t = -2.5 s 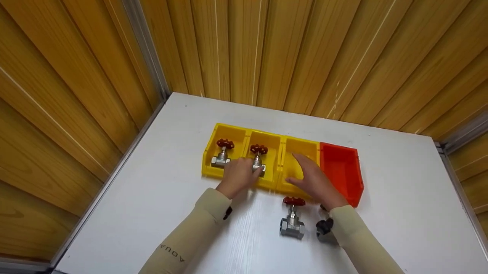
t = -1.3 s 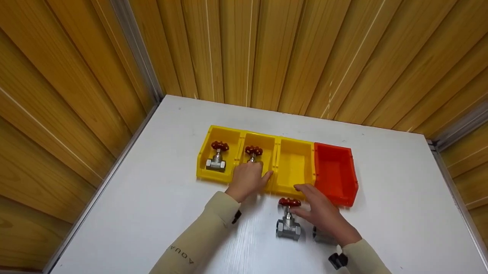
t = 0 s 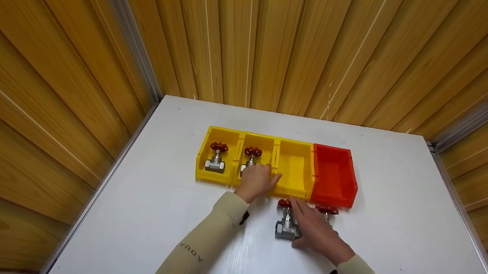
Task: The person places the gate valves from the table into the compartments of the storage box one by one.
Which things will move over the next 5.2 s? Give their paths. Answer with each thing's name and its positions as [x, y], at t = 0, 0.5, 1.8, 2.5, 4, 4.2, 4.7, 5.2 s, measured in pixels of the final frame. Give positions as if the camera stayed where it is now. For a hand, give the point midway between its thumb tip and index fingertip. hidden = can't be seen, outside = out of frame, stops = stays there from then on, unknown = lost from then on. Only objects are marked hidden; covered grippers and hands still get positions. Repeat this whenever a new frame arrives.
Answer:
steel gate valve with red handwheel: [288, 220] [288, 220] [291, 214] [292, 208] [293, 189] [293, 188] [292, 185] [293, 182]
right hand: [294, 224] [293, 223] [296, 217] [297, 209] [299, 192] [299, 191] [298, 187] [298, 185]

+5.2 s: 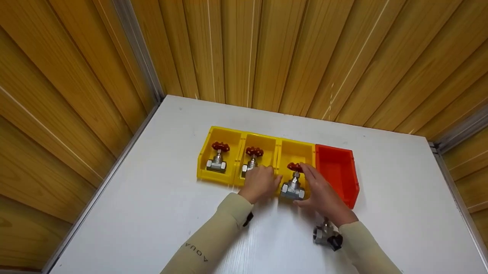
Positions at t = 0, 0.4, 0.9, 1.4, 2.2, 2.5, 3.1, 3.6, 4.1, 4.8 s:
steel gate valve with red handwheel: [294, 182] [295, 179] [295, 176] [295, 173] [294, 171] [294, 170] [294, 169] [292, 168] stops
right hand: [300, 185] [300, 182] [300, 179] [299, 176] [299, 174] [299, 173] [298, 171] [295, 171] stops

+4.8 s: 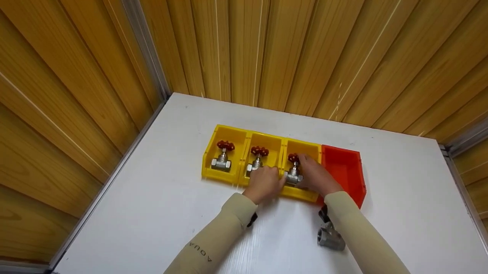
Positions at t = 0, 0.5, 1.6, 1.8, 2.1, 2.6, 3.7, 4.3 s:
left hand: [285, 183] [285, 184] [285, 184] [285, 184] [285, 184] [290, 184] [307, 187] [313, 192]
right hand: [298, 173] [298, 172] [301, 172] [302, 172] [303, 173] [314, 178] [331, 194] [336, 204]

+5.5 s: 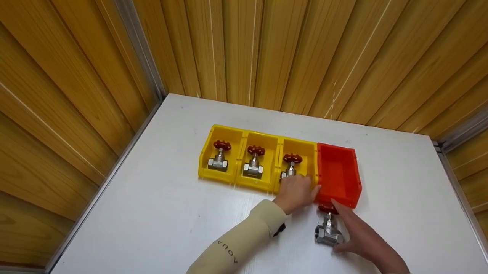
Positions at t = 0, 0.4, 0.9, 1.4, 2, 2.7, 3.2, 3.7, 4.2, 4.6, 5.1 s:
steel gate valve with red handwheel: [329, 225] [329, 225] [328, 226] [329, 226] [328, 226] [331, 223] [333, 218] [336, 211] [338, 203] [339, 199] [339, 194]
right hand: [333, 226] [334, 227] [335, 226] [335, 228] [336, 229] [340, 225] [342, 221] [345, 214] [346, 206] [347, 202] [346, 197]

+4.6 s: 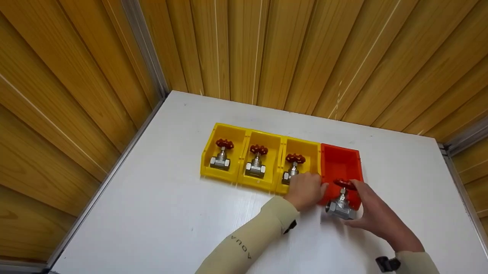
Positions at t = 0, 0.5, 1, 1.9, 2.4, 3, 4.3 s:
steel gate valve with red handwheel: [342, 201] [342, 196] [341, 191] [340, 183] [341, 181] [339, 180] [335, 182]
right hand: [350, 204] [349, 199] [349, 194] [349, 186] [349, 184] [346, 182] [341, 179]

